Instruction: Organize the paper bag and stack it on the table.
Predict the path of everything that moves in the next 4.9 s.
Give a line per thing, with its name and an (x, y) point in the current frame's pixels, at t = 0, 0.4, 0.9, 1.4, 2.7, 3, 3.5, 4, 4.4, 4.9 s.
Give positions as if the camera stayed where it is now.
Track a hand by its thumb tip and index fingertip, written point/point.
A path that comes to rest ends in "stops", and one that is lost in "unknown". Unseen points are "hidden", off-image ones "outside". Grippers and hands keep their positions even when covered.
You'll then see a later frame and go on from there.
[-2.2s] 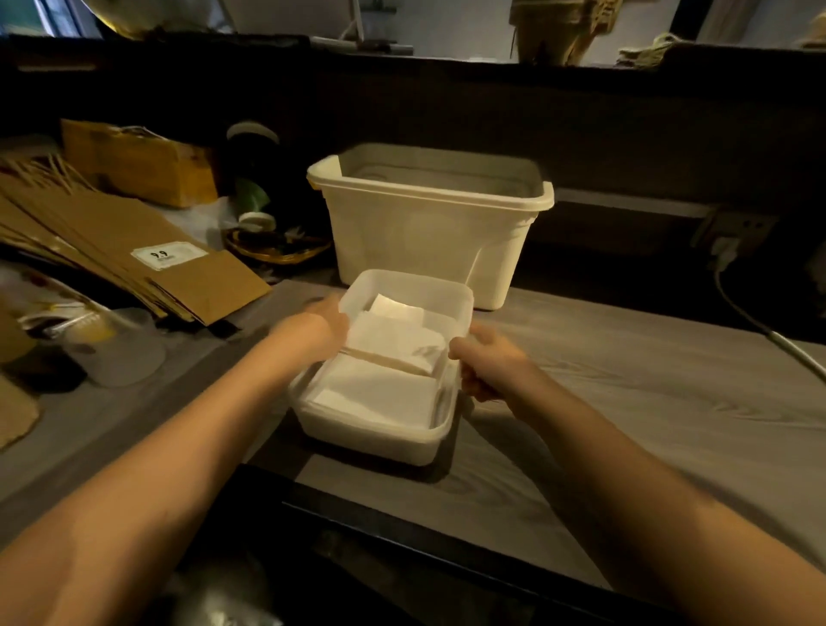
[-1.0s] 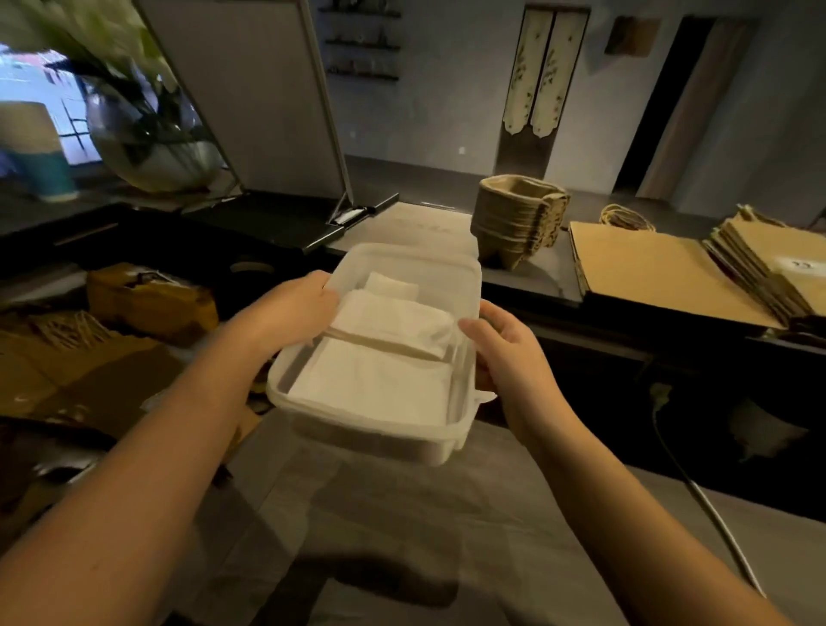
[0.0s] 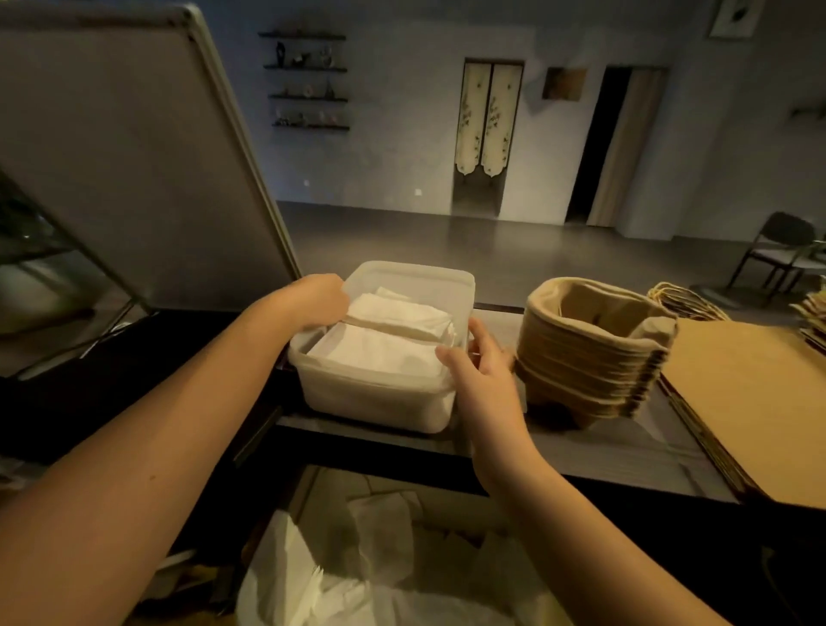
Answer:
stack of pulp cup carriers: (594, 351) (594, 351) (594, 351) (584, 356) (551, 371) (547, 353) stops
stack of wide plain paper bags: (755, 400) (755, 400) (755, 400) (755, 400) (755, 400) (755, 400) (773, 405) (735, 398) (777, 335) (825, 302)
left hand: (337, 301)/(339, 315) (339, 275)/(337, 262) (335, 304)/(332, 309) (607, 297)/(567, 270) (634, 327)/(620, 302) (717, 320)/(710, 261) (765, 398)/(705, 370) (715, 370)/(697, 374) (754, 290)/(710, 272) (744, 274)/(688, 253)
right hand: (441, 338)/(469, 304) (472, 352)/(478, 323) (458, 364)/(463, 324) (660, 250)/(645, 239) (613, 342)/(609, 325) (717, 350)/(692, 344) outside outside outside outside

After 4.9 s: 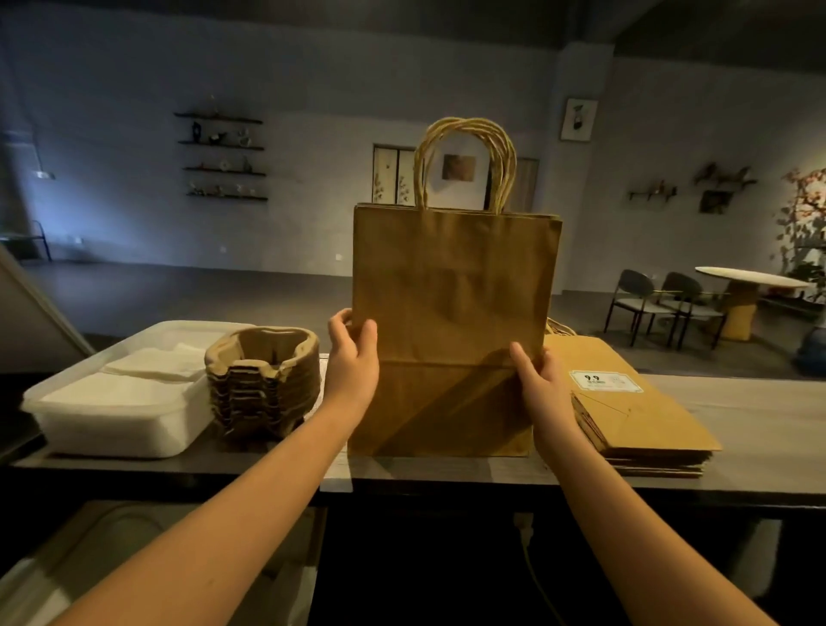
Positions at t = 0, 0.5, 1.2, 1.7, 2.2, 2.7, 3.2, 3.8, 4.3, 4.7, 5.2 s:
stack of wide plain paper bags: (452, 330) (454, 333) (456, 391) (434, 415) (424, 413) (416, 412) stops
stack of narrow labeled paper bags: (622, 400) (622, 400) (622, 400) (622, 400) (622, 400) (622, 400) (622, 400) (601, 402) (591, 403) (592, 337) (586, 348)
left hand: (367, 314)/(353, 301) (358, 320)/(355, 314) (376, 355)/(377, 361) (391, 405)/(367, 374) (386, 399)/(375, 378) (378, 393)/(367, 379) (447, 371)/(435, 349) (573, 375)/(562, 382) (571, 369)/(551, 378) (578, 313)/(559, 301) (577, 324)/(552, 305)
right hand: (512, 337)/(524, 336) (535, 330)/(531, 325) (540, 351)/(521, 362) (498, 400)/(490, 396) (488, 398)/(480, 391) (473, 399)/(467, 402) (544, 344)/(534, 334) (606, 375)/(618, 370) (598, 379)/(615, 373) (615, 324)/(620, 319) (610, 344)/(617, 329)

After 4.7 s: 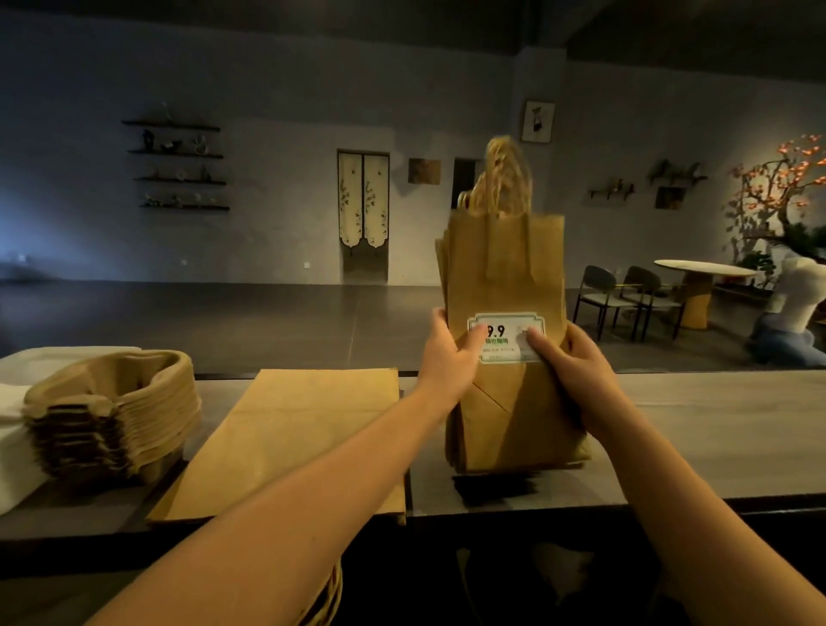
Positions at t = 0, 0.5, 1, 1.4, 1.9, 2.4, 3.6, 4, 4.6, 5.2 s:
stack of narrow labeled paper bags: (508, 342) (501, 356) (500, 361) (495, 359) (500, 375) (495, 417) (485, 418) (483, 417) (473, 414) (473, 414)
left hand: (481, 318)/(464, 306) (476, 330)/(455, 310) (458, 357)/(465, 349) (449, 348)/(450, 330) (440, 364)/(460, 344) (471, 412)/(461, 405) (442, 410)/(448, 408) (443, 397)/(444, 395) (382, 349)/(362, 310) (295, 408)/(308, 398)
right hand: (524, 327)/(536, 320) (517, 350)/(532, 332) (538, 353)/(533, 343) (532, 350)/(535, 340) (540, 379)/(531, 358) (511, 410)/(520, 396) (518, 403)/(516, 406) (517, 401)/(524, 394) (457, 348)/(447, 337) (451, 401)/(473, 370)

